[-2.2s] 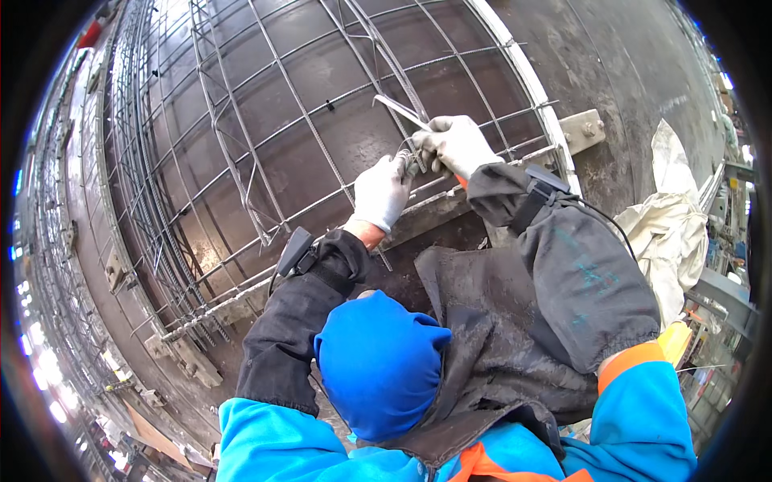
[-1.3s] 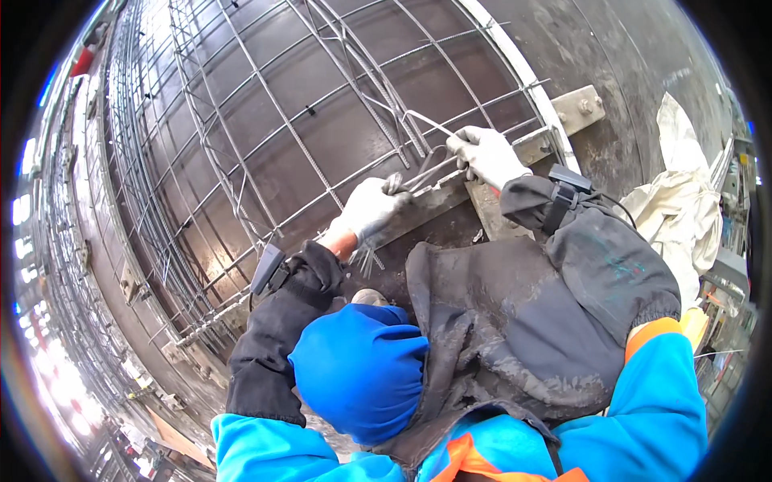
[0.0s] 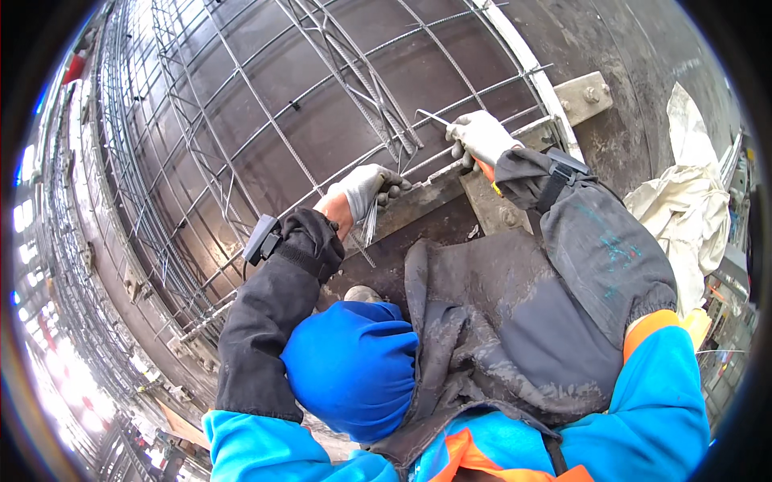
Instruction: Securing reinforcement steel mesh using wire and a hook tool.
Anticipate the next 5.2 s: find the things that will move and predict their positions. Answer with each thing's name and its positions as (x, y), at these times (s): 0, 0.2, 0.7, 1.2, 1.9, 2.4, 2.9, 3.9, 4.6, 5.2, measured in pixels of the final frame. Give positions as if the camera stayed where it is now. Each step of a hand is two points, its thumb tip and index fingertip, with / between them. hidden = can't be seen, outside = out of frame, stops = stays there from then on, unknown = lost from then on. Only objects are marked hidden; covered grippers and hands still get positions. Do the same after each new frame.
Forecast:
orange-handled tying hook: (463, 135) (464, 134) (462, 137) (470, 136) (458, 120) (490, 133) (489, 208) hidden hidden hidden
bundle of thin tie wires: (372, 211) (390, 198) (391, 196) (393, 178) (385, 169) (396, 150) (353, 304) hidden hidden hidden
left hand: (402, 175)/(408, 183) (408, 162)/(413, 171) (408, 165)/(411, 171) (402, 148)/(400, 149) (403, 145)/(392, 149) (412, 146)/(399, 146) (420, 319)/(406, 281) unknown
right hand: (454, 130)/(453, 141) (453, 127)/(453, 140) (457, 126)/(451, 137) (461, 130)/(453, 144) (476, 120)/(480, 115) (499, 135)/(508, 134) (496, 254)/(475, 254) unknown

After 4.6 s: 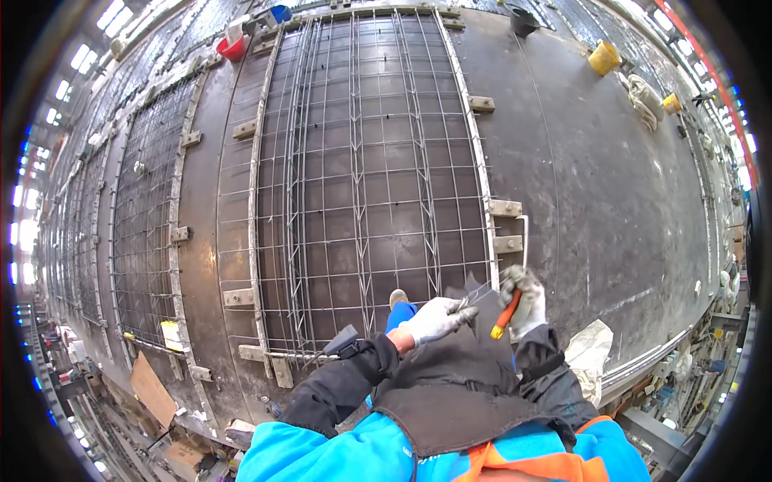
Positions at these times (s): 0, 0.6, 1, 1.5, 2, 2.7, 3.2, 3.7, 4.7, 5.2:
orange-handled tying hook: (520, 283) (498, 132) (458, 72) (421, 71) (407, 101) (369, 133) (376, 138) (376, 138) (377, 133) (367, 132)
bundle of thin tie wires: (456, 308) (459, 167) (439, 112) (400, 91) (385, 161) (374, 167) (371, 161) (370, 160) (370, 160) (371, 150)
left hand: (474, 312)/(467, 322) (474, 155)/(480, 161) (451, 100)/(459, 106) (412, 82)/(417, 88) (382, 150)/(383, 154) (369, 160)/(371, 160) (366, 155)/(368, 155) (366, 154)/(367, 155) (369, 153)/(369, 158) (374, 143)/(373, 146)
right hand: (517, 274)/(512, 273) (490, 128)/(489, 133) (450, 72)/(448, 80) (415, 73)/(418, 78) (404, 101)/(409, 106) (368, 133)/(370, 137) (376, 138)/(377, 139) (375, 137)/(377, 140) (381, 133)/(381, 133) (365, 135)/(368, 138)

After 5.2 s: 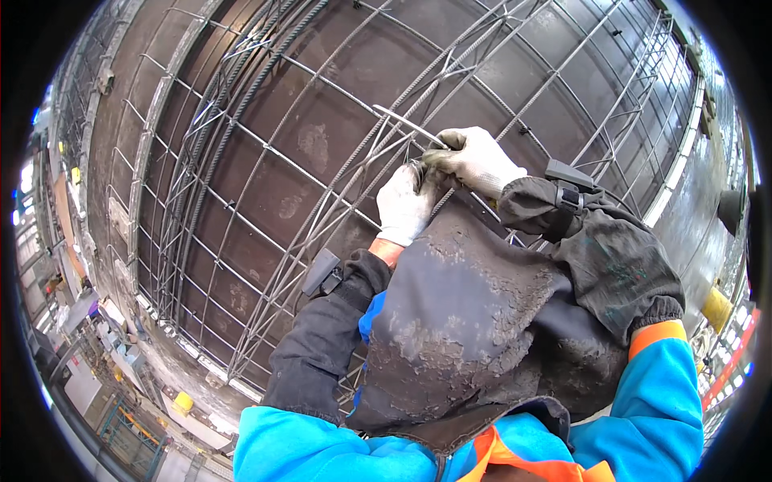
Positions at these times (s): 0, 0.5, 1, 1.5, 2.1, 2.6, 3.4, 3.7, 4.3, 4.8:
orange-handled tying hook: (444, 146) (477, 116) (465, 137) (441, 145) (428, 138) (441, 149) (449, 134) (438, 132) (455, 154) (525, 129)
bundle of thin tie wires: (417, 181) (407, 187) (322, 177) (339, 158) (344, 149) (339, 146) (370, 123) (357, 141) (350, 126) (481, 149)
left hand: (437, 173)/(431, 171) (425, 157)/(434, 155) (338, 151)/(337, 148) (361, 133)/(361, 132) (363, 129)/(363, 128) (358, 133)/(356, 134) (381, 110)/(375, 108) (376, 119)/(372, 121) (370, 107)/(368, 108) (501, 163)/(503, 161)
right hand: (431, 154)/(432, 160) (460, 112)/(457, 119) (459, 138)/(458, 148) (434, 134)/(424, 145) (429, 135)/(430, 141) (435, 136)/(422, 145) (441, 132)/(435, 145) (438, 139)/(446, 140) (455, 159)/(460, 162) (510, 137)/(505, 139)

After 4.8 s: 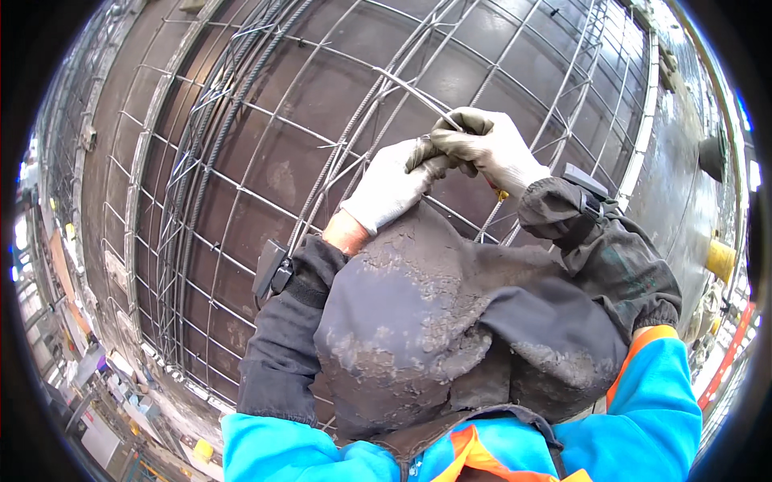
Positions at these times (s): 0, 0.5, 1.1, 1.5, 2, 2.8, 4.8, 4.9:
orange-handled tying hook: (456, 125) (566, 165) (565, 228) (556, 206) (552, 202) (554, 209) (541, 225) (539, 226)
bundle of thin tie wires: (421, 154) (476, 157) (468, 183) (480, 181) (492, 171) (491, 160) (481, 239) (478, 240)
left hand: (442, 163)/(446, 161) (495, 168)/(495, 161) (482, 183)/(474, 183) (492, 175)/(486, 174) (507, 162)/(500, 158) (512, 160)/(504, 155) (496, 257)/(496, 264) (492, 256)/(492, 263)
right hand: (441, 136)/(440, 139) (561, 155)/(555, 159) (567, 219)/(556, 223) (554, 197)/(543, 201) (551, 197)/(542, 201) (558, 214)/(560, 214) (528, 223)/(527, 225) (527, 226)/(526, 228)

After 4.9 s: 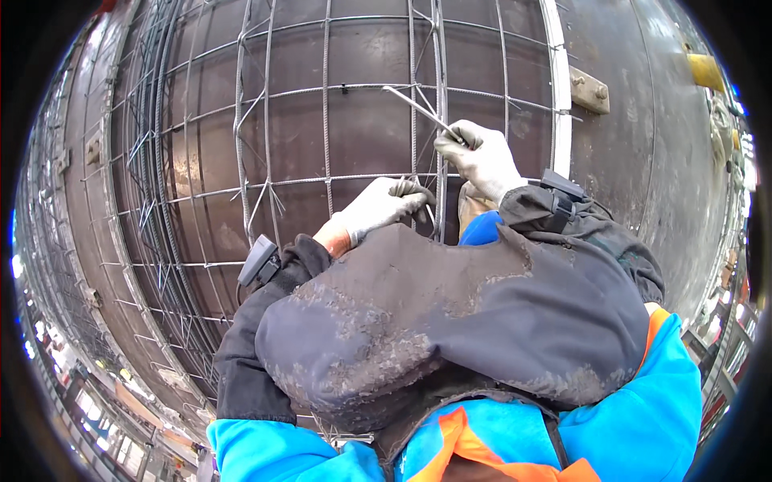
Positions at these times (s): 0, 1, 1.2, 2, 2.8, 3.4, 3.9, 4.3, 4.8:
orange-handled tying hook: (456, 136) (500, 172) (497, 181) (478, 158) (494, 201) (489, 177) (631, 198) (716, 310) hidden
bundle of thin tie wires: (402, 189) (404, 181) (405, 184) (417, 174) (423, 173) (402, 169) (146, 265) hidden hidden
left hand: (425, 197)/(433, 202) (407, 216)/(412, 212) (412, 211)/(410, 208) (425, 184)/(417, 185) (439, 180)/(424, 178) (416, 172)/(412, 171) (139, 216)/(177, 237) unknown
right hand: (441, 145)/(444, 146) (499, 176)/(494, 185) (498, 184)/(495, 190) (498, 154)/(499, 151) (506, 207)/(506, 205) (506, 179)/(506, 175) (632, 213)/(625, 223) (711, 296)/(709, 310) unknown

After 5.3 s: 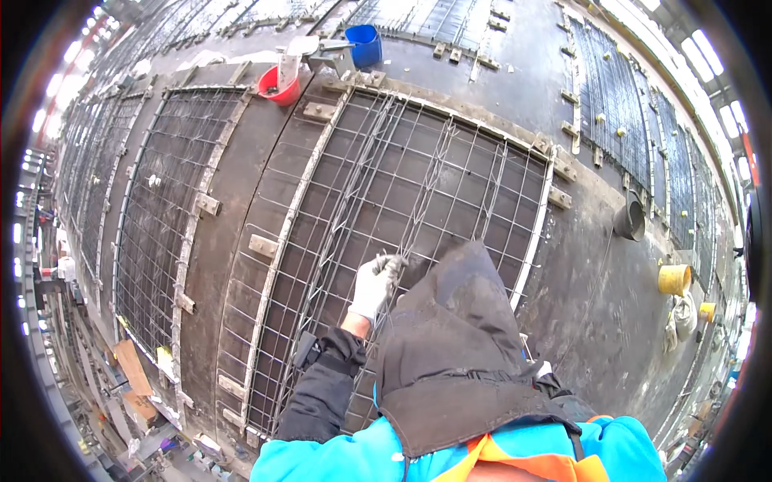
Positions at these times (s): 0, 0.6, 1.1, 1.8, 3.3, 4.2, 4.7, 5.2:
orange-handled tying hook: (527, 349) (532, 150) (490, 65) (464, 14) (442, 26) (378, 33) (375, 45) (368, 48)
bundle of thin tie wires: (385, 275) (465, 142) (482, 87) (456, 24) (355, 41) (384, 32) (377, 43) (371, 45)
left hand: (403, 259)/(410, 263) (484, 143)/(479, 151) (494, 90)/(489, 93) (461, 23)/(457, 27) (349, 36)/(349, 40) (374, 34)/(378, 34) (366, 52)/(370, 49) (361, 55)/(366, 52)
right hand: (527, 365)/(526, 365) (524, 151)/(522, 155) (487, 66)/(487, 73) (458, 15)/(459, 18) (445, 26)/(447, 27) (378, 30)/(382, 33) (363, 44)/(366, 45) (345, 51)/(341, 53)

